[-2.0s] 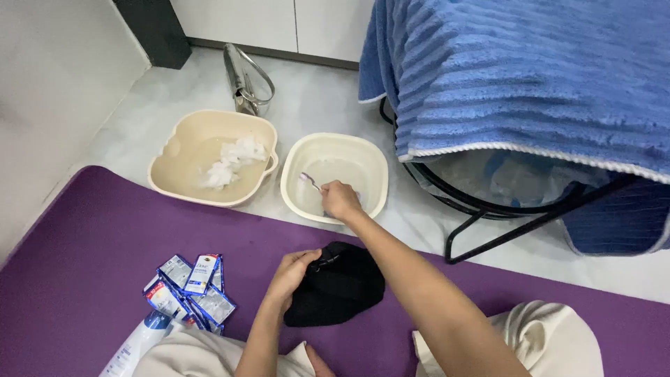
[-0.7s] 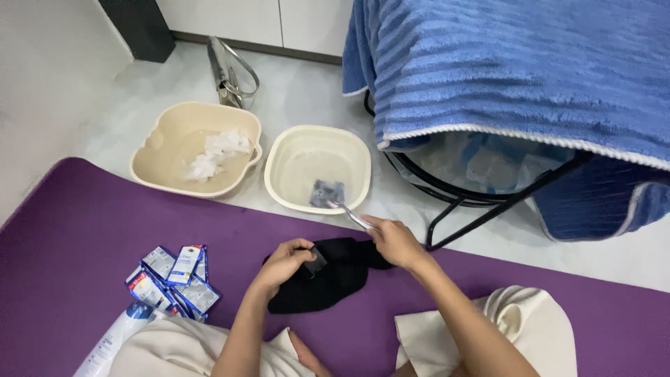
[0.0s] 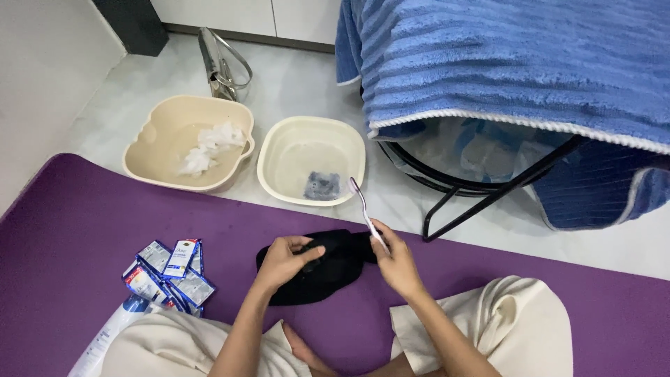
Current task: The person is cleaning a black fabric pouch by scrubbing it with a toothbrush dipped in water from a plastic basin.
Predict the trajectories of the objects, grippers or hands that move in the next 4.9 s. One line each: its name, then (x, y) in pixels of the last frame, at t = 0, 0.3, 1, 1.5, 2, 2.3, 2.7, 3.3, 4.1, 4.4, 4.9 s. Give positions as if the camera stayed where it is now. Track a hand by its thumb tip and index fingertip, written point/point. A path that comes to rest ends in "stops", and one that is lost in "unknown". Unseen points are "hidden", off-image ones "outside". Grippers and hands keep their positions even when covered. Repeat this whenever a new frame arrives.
black fabric pouch: (322, 268) (318, 265) (316, 266) (318, 266) (320, 262) (318, 261) (317, 261) (317, 260) (312, 261) stops
purple and white toothbrush: (368, 219) (347, 269) (327, 275) (349, 271) (331, 276) (324, 284) (326, 279) (334, 273) (328, 269) (323, 273) (315, 260)
left hand: (327, 253)/(316, 248) (285, 221)/(301, 230) (277, 225)/(293, 234) (288, 233)/(290, 246) (307, 277)/(302, 256) (306, 278)/(298, 260) (302, 271)/(293, 255) (298, 263)/(291, 249) (293, 255)/(290, 244) (293, 254)/(297, 243) (292, 253)/(295, 238)
right hand: (374, 242)/(369, 222) (363, 296)/(353, 267) (345, 304)/(336, 278) (369, 306)/(359, 278) (354, 310)/(344, 282) (355, 319)/(343, 287) (353, 313)/(343, 289) (360, 315)/(347, 290) (345, 298)/(336, 269) (342, 304)/(330, 274) (333, 287)/(325, 263)

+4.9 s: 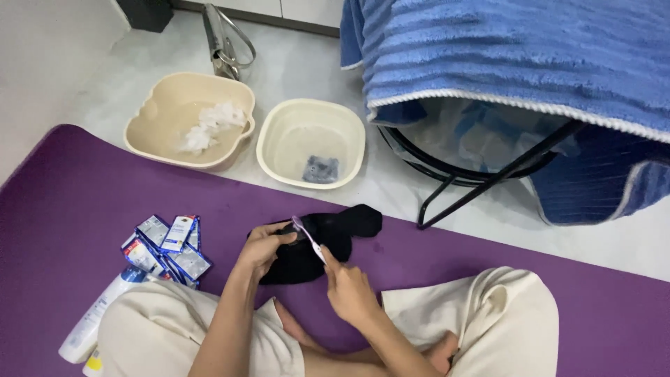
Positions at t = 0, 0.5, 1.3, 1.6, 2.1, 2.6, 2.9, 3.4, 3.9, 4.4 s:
purple and white toothbrush: (315, 246) (318, 249) (338, 230) (331, 244) (342, 239) (328, 243) (341, 240) (320, 255) (324, 238) (337, 229)
left hand: (293, 238)/(296, 223) (294, 239)/(296, 227) (287, 240)/(281, 231) (279, 238)/(284, 231) (280, 237)/(282, 232) stops
right hand: (332, 273)/(325, 250) (338, 280)/(330, 253) (353, 253)/(343, 239) (358, 271)/(341, 249) (360, 263)/(354, 244) (353, 272)/(342, 249) (362, 267)/(356, 243) (346, 273)/(329, 255) (349, 240)/(335, 238) (360, 226)/(346, 227)

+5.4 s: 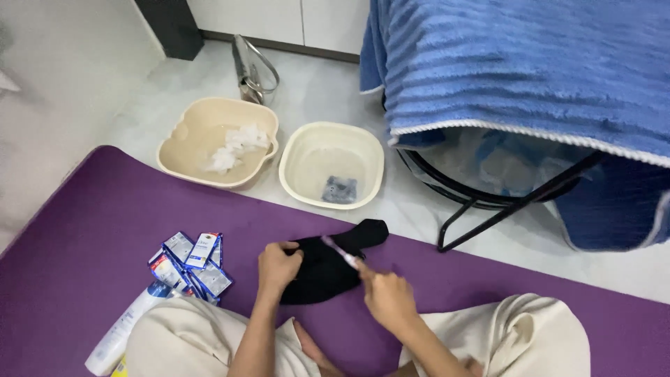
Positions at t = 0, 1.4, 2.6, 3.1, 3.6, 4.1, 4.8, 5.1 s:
purple and white toothbrush: (348, 258) (336, 258) (355, 259) (366, 252) (345, 256) (364, 229) (337, 168) (323, 187)
left hand: (297, 256)/(295, 250) (302, 252)/(304, 233) (296, 246)/(285, 235) (288, 258)/(284, 250) (286, 255)/(278, 242) (286, 255)/(280, 246) (290, 255)/(288, 247) (292, 254)/(289, 248)
right hand: (370, 279)/(360, 261) (363, 289)/(351, 260) (378, 290)/(368, 263) (381, 277)/(375, 256) (368, 276)/(356, 257) (377, 253)/(372, 233) (337, 176)/(341, 171) (321, 191)/(323, 188)

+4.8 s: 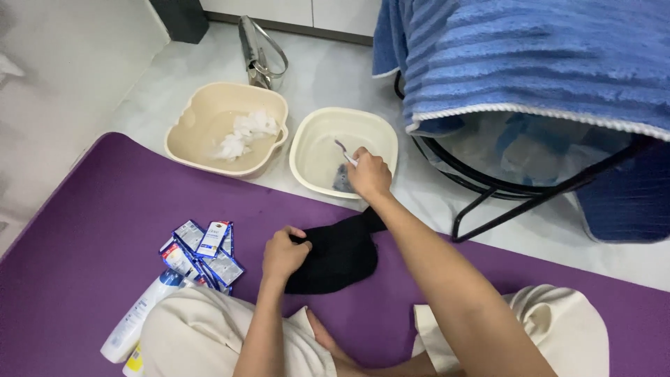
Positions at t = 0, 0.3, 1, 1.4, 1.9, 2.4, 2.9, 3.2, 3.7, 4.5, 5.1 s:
purple and white toothbrush: (351, 159) (336, 179) (356, 165) (376, 195) (377, 207) (354, 247) (358, 255) (359, 253) (338, 266) (366, 232) (362, 230)
left hand: (303, 247)/(301, 240) (305, 247)/(302, 240) (306, 247)/(304, 239) (314, 243)/(309, 240) (308, 250)/(308, 238) (292, 252)/(303, 249) (316, 244)/(312, 253) (314, 243)/(312, 244) (301, 250)/(295, 257) (294, 260)/(297, 257) (301, 261)/(295, 260)
right hand: (351, 167)/(355, 161) (335, 183)/(336, 179) (366, 176)/(367, 165) (391, 210)/(386, 198) (390, 226)/(385, 210) (373, 274)/(361, 249) (377, 279)/(366, 256) (378, 278)/(366, 254) (364, 289)/(346, 269) (386, 260)/(373, 248) (383, 249)/(372, 242)

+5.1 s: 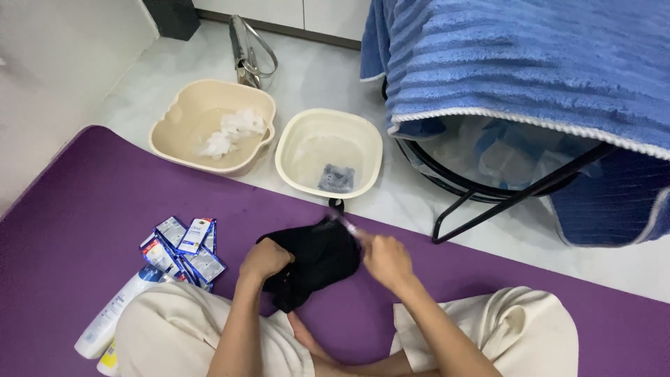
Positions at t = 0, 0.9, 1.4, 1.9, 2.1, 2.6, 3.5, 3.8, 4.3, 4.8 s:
purple and white toothbrush: (351, 228) (350, 233) (370, 229) (343, 247) (357, 234) (355, 239) (360, 234) (356, 242) (346, 250) (349, 240)
left hand: (289, 258)/(284, 257) (287, 260)/(282, 265) (295, 260)/(284, 264) (291, 267)/(283, 273) (289, 265)/(284, 273) (290, 259)/(287, 262) (295, 257)/(290, 256) (294, 258)/(289, 255) stops
right hand: (370, 247)/(359, 241) (361, 244)/(353, 237) (387, 249)/(378, 237) (366, 271)/(353, 253) (382, 257)/(372, 242) (378, 262)/(367, 258) (382, 258)/(371, 253) (380, 260)/(368, 254) (375, 268)/(363, 266) (367, 268)/(363, 264)

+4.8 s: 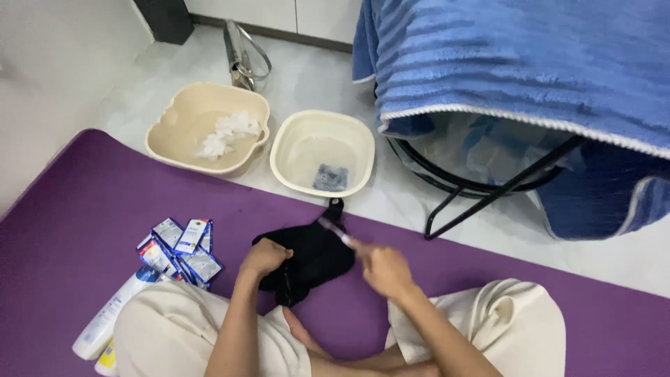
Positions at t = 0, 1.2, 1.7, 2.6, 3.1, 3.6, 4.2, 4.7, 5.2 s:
purple and white toothbrush: (344, 238) (359, 240) (367, 184) (319, 181) (353, 196) (350, 219) (335, 260) (345, 252) (343, 249)
left hand: (291, 254)/(282, 253) (302, 227)/(307, 224) (261, 218)/(258, 223) (293, 244)/(273, 233) (310, 237)/(285, 233) (295, 250)/(287, 247) (290, 246)/(293, 259) (287, 245)/(289, 261) (285, 241)/(292, 250)
right hand: (362, 265)/(358, 261) (373, 257)/(362, 243) (377, 209)/(372, 187) (325, 186)/(322, 182) (357, 202)/(350, 187) (366, 242)/(359, 222) (357, 275)/(344, 261) (372, 270)/(356, 254) (367, 266)/(354, 250)

